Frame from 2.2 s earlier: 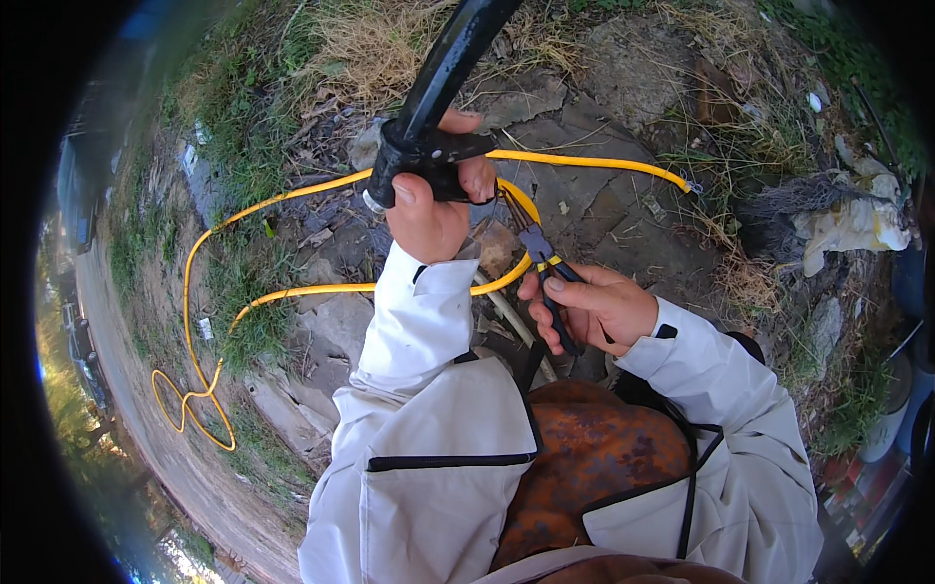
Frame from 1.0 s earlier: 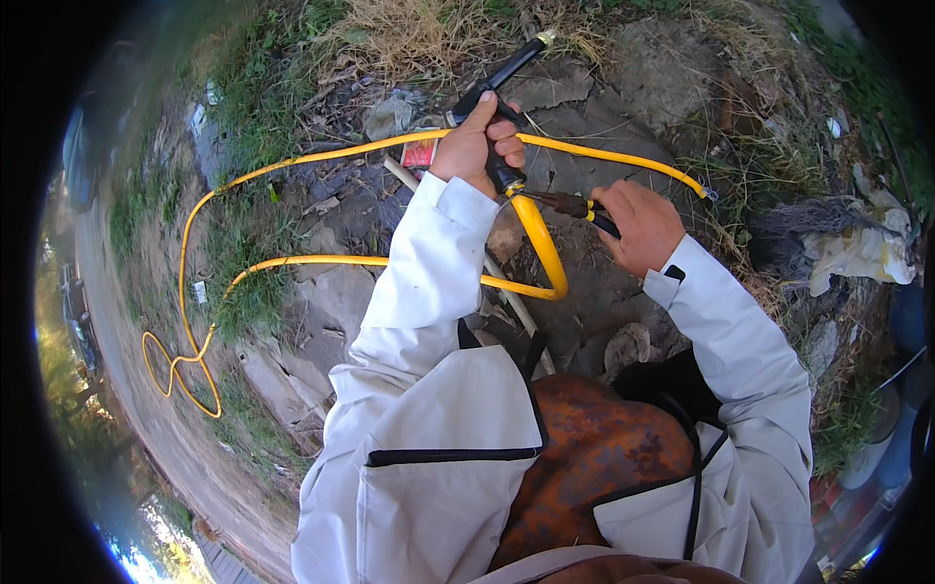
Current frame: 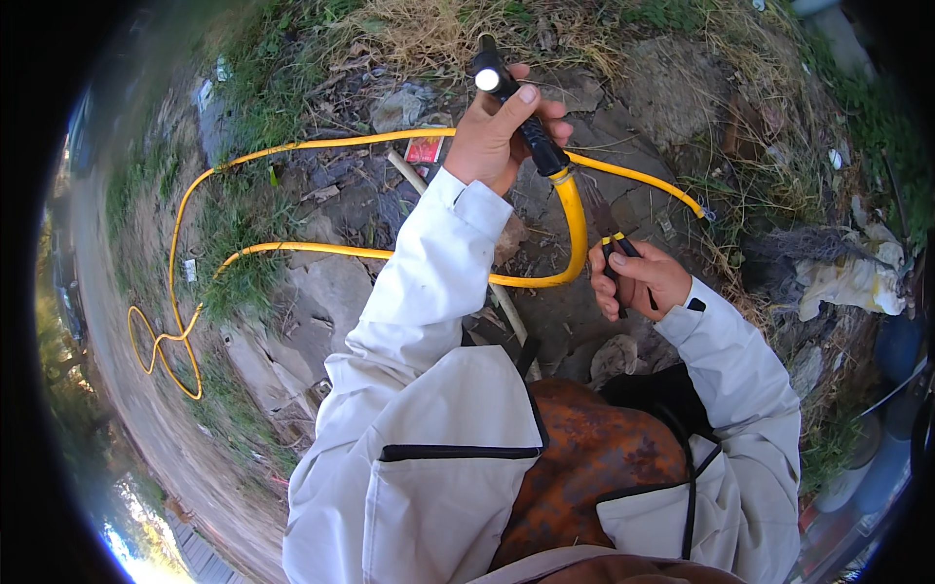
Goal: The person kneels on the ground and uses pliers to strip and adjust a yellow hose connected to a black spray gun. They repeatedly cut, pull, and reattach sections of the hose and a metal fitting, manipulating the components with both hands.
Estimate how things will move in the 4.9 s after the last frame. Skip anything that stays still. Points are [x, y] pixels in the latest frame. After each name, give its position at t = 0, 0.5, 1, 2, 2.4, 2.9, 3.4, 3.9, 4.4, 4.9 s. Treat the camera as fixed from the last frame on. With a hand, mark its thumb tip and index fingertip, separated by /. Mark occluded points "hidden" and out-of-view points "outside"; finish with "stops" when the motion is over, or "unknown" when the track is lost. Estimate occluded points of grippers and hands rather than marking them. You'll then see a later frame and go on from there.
black spray gun: [500, 85] [472, 56] [511, 71] [500, 71] [538, 62] [550, 65] [530, 48] [490, 54] [488, 64] [456, 66]
needle-nose pliers with black and yellow handles: [609, 237] [598, 233] [602, 221] [623, 174] [654, 133] [661, 137] [660, 145] [589, 205] [594, 204] [615, 209]
left hand: [527, 89]/[526, 76] [526, 79]/[496, 73] [530, 88]/[527, 67] [552, 94]/[515, 89] [528, 96]/[502, 81] [567, 124]/[578, 132] [566, 103]/[576, 102] [553, 99]/[543, 105] [547, 99]/[548, 108] [488, 101]/[521, 89]
right hand: [616, 253]/[599, 267] [599, 258]/[577, 250] [601, 243]/[603, 225] [576, 207]/[591, 186] [614, 162]/[622, 146] [615, 167]/[628, 150] [632, 168]/[634, 161] [582, 232]/[585, 234] [588, 225]/[578, 239] [620, 224]/[591, 243]

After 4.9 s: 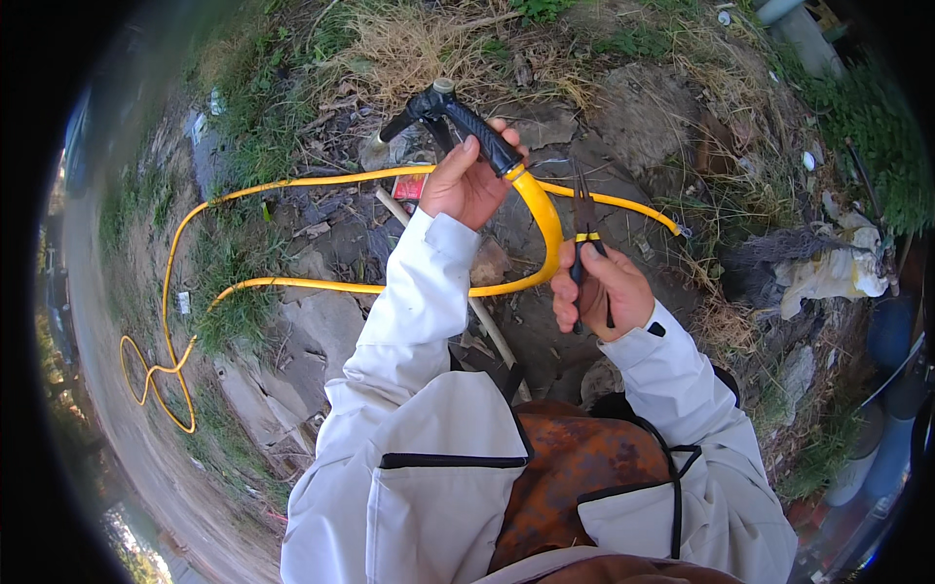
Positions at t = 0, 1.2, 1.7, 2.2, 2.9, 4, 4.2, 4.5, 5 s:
black spray gun: [438, 107] [398, 126] [420, 128] [455, 103] [496, 112] [518, 162] [559, 207] [573, 277] [573, 261]
needle-nose pliers with black and yellow handles: [586, 228] [562, 290] [560, 264] [621, 215] [595, 217] [580, 214] [598, 202] [610, 197] [593, 206]
long yellow hose: [321, 285] [316, 285] [320, 280] [318, 281] [318, 282] [349, 281] [347, 283] [345, 282] [360, 286]
left hand: [468, 137]/[496, 125] [470, 178]/[464, 157] [493, 182]/[487, 161] [502, 174]/[502, 171] [530, 162]/[531, 168] [562, 187]/[550, 185] [579, 224]/[593, 212] [572, 193]/[582, 216] [579, 215]/[563, 197]
right hand: [591, 241]/[566, 261] [574, 318]/[536, 322] [562, 295]/[528, 295] [639, 223]/[625, 179] [615, 213]/[601, 189] [568, 227]/[576, 218] [589, 222]/[599, 220] [615, 214]/[624, 199] [586, 221]/[596, 216]

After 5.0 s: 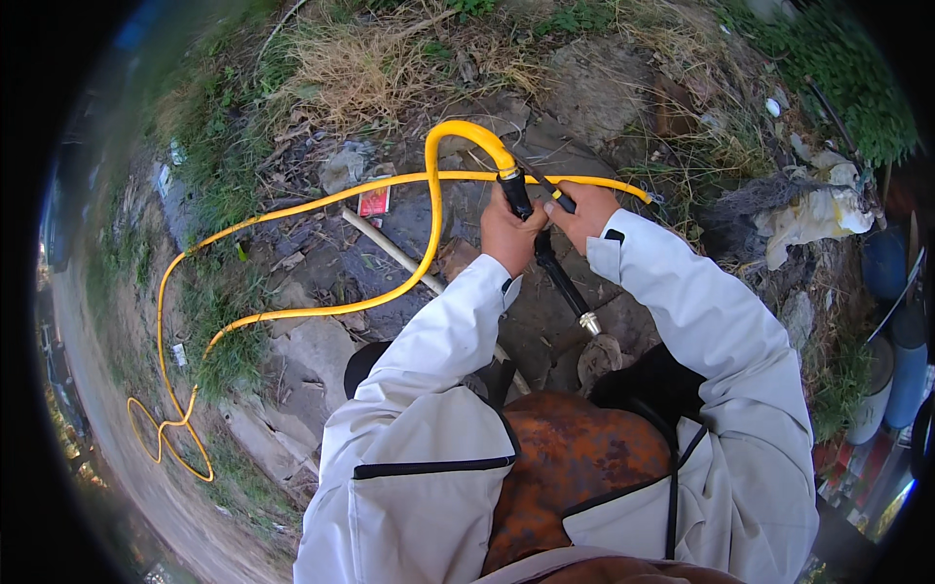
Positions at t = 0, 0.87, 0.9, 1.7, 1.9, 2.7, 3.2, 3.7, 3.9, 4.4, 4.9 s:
black spray gun: [542, 248] [577, 124] [564, 128] [552, 184] [598, 273] [557, 277] [543, 278] [490, 277] [487, 283] [475, 285] [488, 284]
needle-nose pliers with black and yellow handles: [552, 190] [634, 216] [625, 221] [582, 217] [581, 214] [579, 204] [577, 212] [597, 195] [592, 189] [596, 176] [592, 187]
long yellow hose: [336, 310] [325, 306] [325, 307] [354, 308] [355, 305] [345, 313] [346, 312] [345, 308] [347, 307] [317, 313] [346, 306]
left hand: [540, 201]/[522, 186] [478, 150]/[505, 166] [495, 149]/[526, 163] [566, 200]/[554, 168] [576, 255]/[602, 230] [556, 218]/[550, 213] [552, 219]/[545, 211] [511, 203]/[527, 212] [511, 206]/[528, 214] [511, 214]/[528, 225] [526, 211]/[539, 224]
right hand: [547, 206]/[557, 199] [647, 220]/[646, 198] [642, 225]/[640, 204] [570, 235]/[580, 238] [568, 248]/[565, 246] [572, 226]/[586, 221] [570, 235]/[578, 226] [605, 216]/[606, 182] [607, 211]/[607, 181] [616, 191]/[613, 159] [606, 205]/[612, 188]

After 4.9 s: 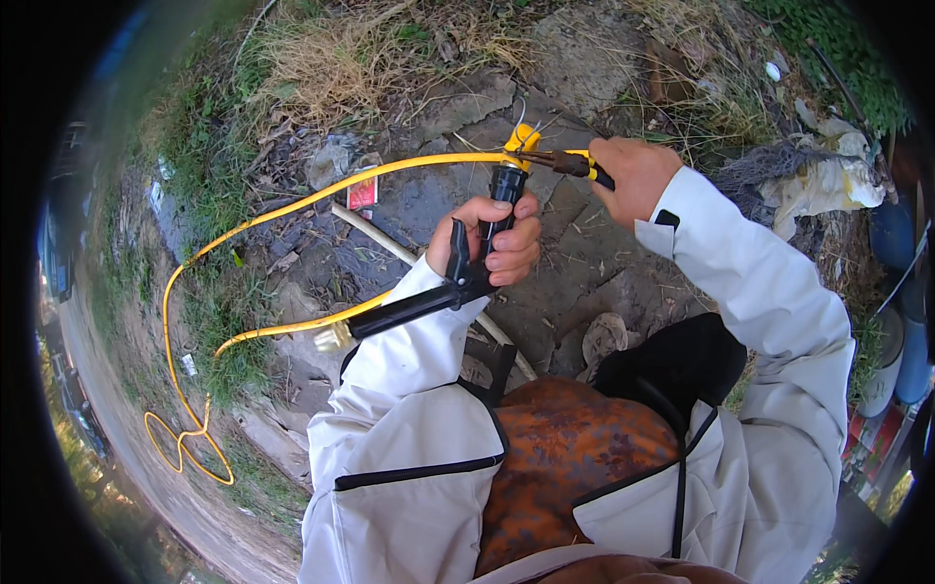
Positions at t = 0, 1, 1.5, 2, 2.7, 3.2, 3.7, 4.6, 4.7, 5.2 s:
black spray gun: [466, 285] [478, 283] [469, 281] [470, 282] [481, 282] [494, 285] [485, 284] [517, 279] [522, 277] [479, 247]
needle-nose pliers with black and yellow handles: [577, 165] [578, 179] [580, 179] [572, 180] [581, 175] [563, 206] [568, 204] [592, 179] [601, 174] [647, 164]
long yellow hose: [321, 323] [326, 328] [309, 332] [313, 327] [331, 322] [337, 324] [328, 328] [340, 321] [343, 320] [320, 325]
left hand: [501, 201]/[516, 214] [510, 204]/[525, 213] [495, 197]/[516, 206] [498, 194]/[518, 206] [515, 200]/[522, 211] [529, 209]/[532, 215] [527, 213]/[529, 209] [543, 217]/[542, 213] [545, 218]/[544, 213] [492, 186]/[490, 186]
right hand: [594, 184]/[599, 165] [587, 202]/[606, 184] [588, 204]/[605, 189] [584, 205]/[600, 188] [590, 196]/[606, 178] [561, 230]/[568, 256] [553, 233]/[566, 238] [608, 198]/[611, 179] [619, 190]/[617, 168] [641, 179]/[640, 171]

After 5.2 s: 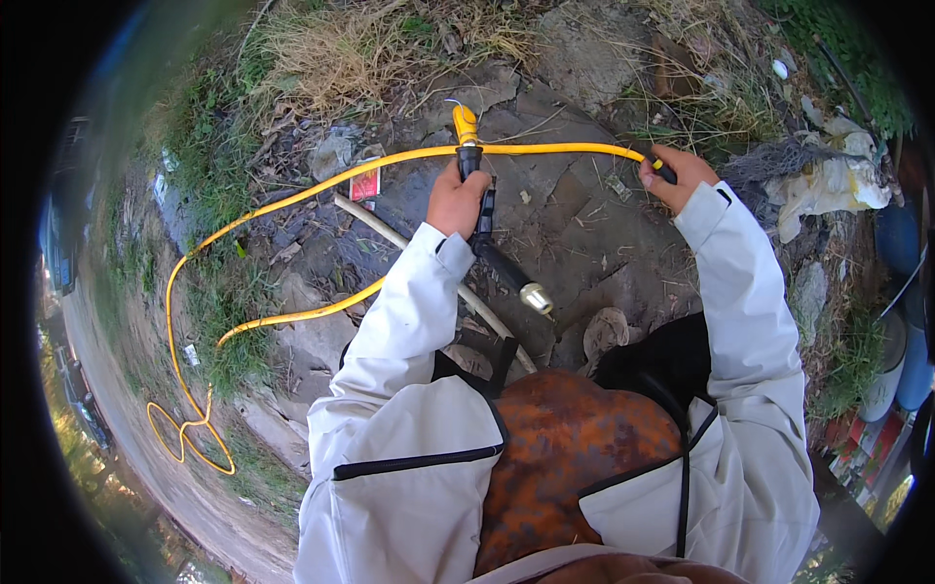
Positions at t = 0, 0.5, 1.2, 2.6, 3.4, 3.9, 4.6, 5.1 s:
black spray gun: [482, 238] [512, 277] [526, 257] [527, 245] [527, 245] [527, 245] hidden hidden
needle-nose pliers with black and yellow handles: [652, 159] [590, 123] [615, 114] hidden [876, 138] stops
long yellow hose: [321, 311] [359, 303] [356, 256] [447, 127] [693, 24] [774, 134] [693, 124] [685, 113]
left hand: [496, 177]/[494, 177] [554, 220]/[561, 221] [530, 211]/[523, 215] [630, 82]/[630, 65] [778, 34]/[759, 11] [816, 42]/[799, 26] [777, 30]/[767, 27] [769, 23]/[762, 22]
right hand: [645, 173]/[644, 166] [565, 135]/[553, 141] [608, 112]/[586, 126] unknown

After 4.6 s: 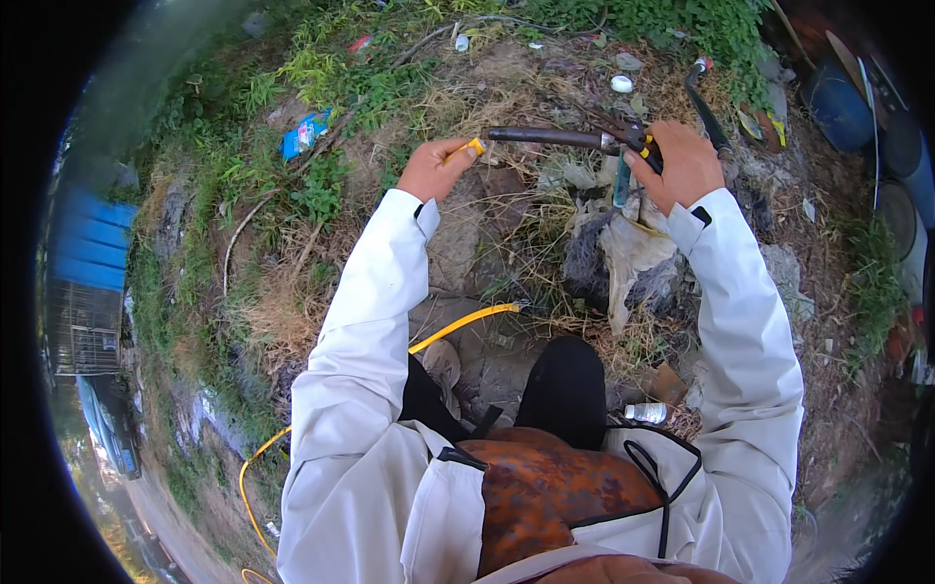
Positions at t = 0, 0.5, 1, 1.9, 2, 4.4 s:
needle-nose pliers with black and yellow handles: [638, 142] [638, 138] [647, 143] [649, 146] [648, 146] [677, 135]
long yellow hose: [431, 339] [432, 326] [436, 315] [434, 306] [433, 307] [374, 364]
left hand: [471, 154]/[474, 151] [472, 145]/[477, 140] [474, 126]/[468, 139] [479, 118]/[465, 139] [479, 118]/[465, 139] [494, 315]/[498, 302]
right hand: [636, 156]/[655, 136] [640, 160]/[657, 139] [645, 162]/[659, 139] [645, 163]/[661, 139] [645, 163]/[661, 140] [662, 152]/[685, 125]

